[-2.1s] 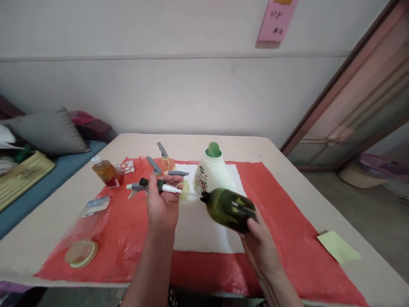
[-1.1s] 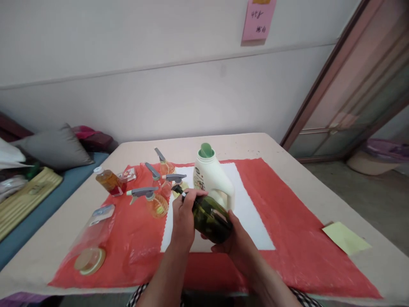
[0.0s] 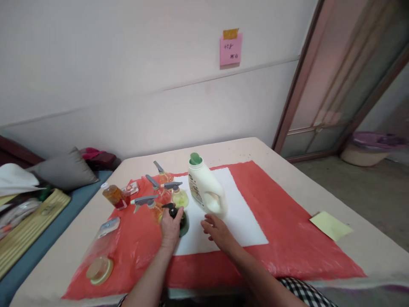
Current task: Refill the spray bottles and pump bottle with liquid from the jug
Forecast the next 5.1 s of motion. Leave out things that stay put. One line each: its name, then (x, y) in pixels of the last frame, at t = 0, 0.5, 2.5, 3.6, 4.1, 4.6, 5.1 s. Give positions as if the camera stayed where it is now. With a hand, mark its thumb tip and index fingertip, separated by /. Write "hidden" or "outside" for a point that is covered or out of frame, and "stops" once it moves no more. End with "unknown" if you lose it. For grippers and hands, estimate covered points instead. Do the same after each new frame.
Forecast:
left hand: (180, 207)/(175, 206) (176, 220)/(167, 216) outside outside outside outside (153, 305)/outside
right hand: (201, 220)/(203, 217) (207, 222)/(207, 222) outside outside outside outside (260, 300)/outside

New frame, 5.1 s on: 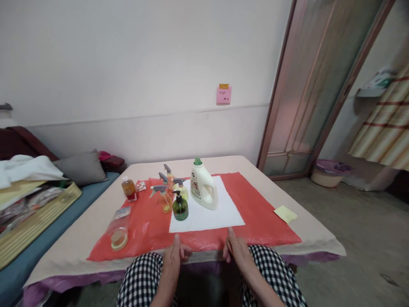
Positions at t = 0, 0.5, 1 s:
dark green bottle: (180, 210) (180, 210) (192, 209)
black pump head with tube: (178, 197) (178, 197) (194, 201)
left hand: (174, 234)/(183, 258) (182, 205)/(180, 213) (195, 207)/(192, 202)
right hand: (232, 226)/(225, 257) (215, 202)/(215, 221) (191, 206)/(194, 200)

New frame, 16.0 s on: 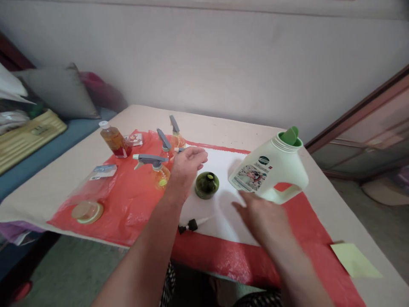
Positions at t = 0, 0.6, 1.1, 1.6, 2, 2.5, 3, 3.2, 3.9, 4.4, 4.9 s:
dark green bottle: (206, 186) (206, 185) (223, 192) (225, 193) (237, 190) (244, 197) stops
black pump head with tube: (191, 225) (237, 185) (274, 171) (241, 177) (254, 171) (269, 177) (265, 175) (265, 175) (265, 176) (265, 178) (265, 179)
left hand: (209, 152)/(207, 154) (212, 179)/(207, 165) (220, 204)/(221, 181) (222, 205)/(221, 183) (238, 206)/(233, 181) (245, 212)/(242, 180) (245, 213)/(242, 180) (246, 213)/(241, 181) (243, 212)/(243, 180) stops
right hand: (236, 204)/(235, 202) (229, 196)/(224, 190) (258, 177)/(259, 167) (231, 183)/(230, 178) (243, 181)/(244, 172) (249, 183)/(251, 168) (253, 182)/(251, 167) (255, 183)/(251, 171) (243, 180)/(247, 173) (246, 183)/(246, 173) (247, 185)/(248, 170)

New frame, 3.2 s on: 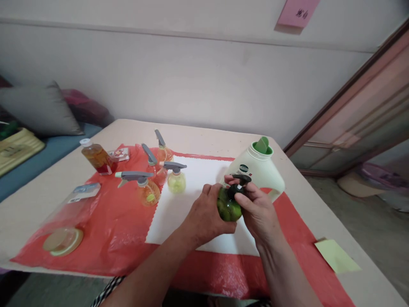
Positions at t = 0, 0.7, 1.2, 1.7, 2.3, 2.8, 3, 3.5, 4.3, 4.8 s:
dark green bottle: (228, 206) (226, 205) (227, 205) (227, 205) (226, 202) (290, 201) (330, 201) (284, 200) (299, 200) (299, 200)
black pump head with tube: (238, 186) (240, 186) (241, 188) (242, 189) (240, 183) (342, 180) (393, 186) (303, 188) (309, 188) (309, 188)
pale yellow spray bottle with grey trigger: (176, 179) (176, 179) (176, 179) (176, 179) (176, 179) (176, 179) (176, 179) (176, 179) (181, 168) (206, 200)
left hand: (232, 222)/(225, 190) (229, 222)/(227, 189) (230, 221)/(227, 189) (228, 220)/(226, 189) (228, 218)/(224, 186) (234, 207)/(222, 181) (228, 198)/(219, 186) (225, 204)/(223, 196) (183, 170)/(186, 169) (197, 174)/(195, 174)
right hand: (235, 192)/(232, 180) (225, 190)/(229, 182) (227, 193)/(228, 182) (229, 194)/(230, 179) (229, 192)/(228, 181) (311, 181)/(307, 176) (354, 181)/(367, 179) (292, 187)/(302, 189) (249, 189)/(245, 183) (201, 213)/(206, 182)

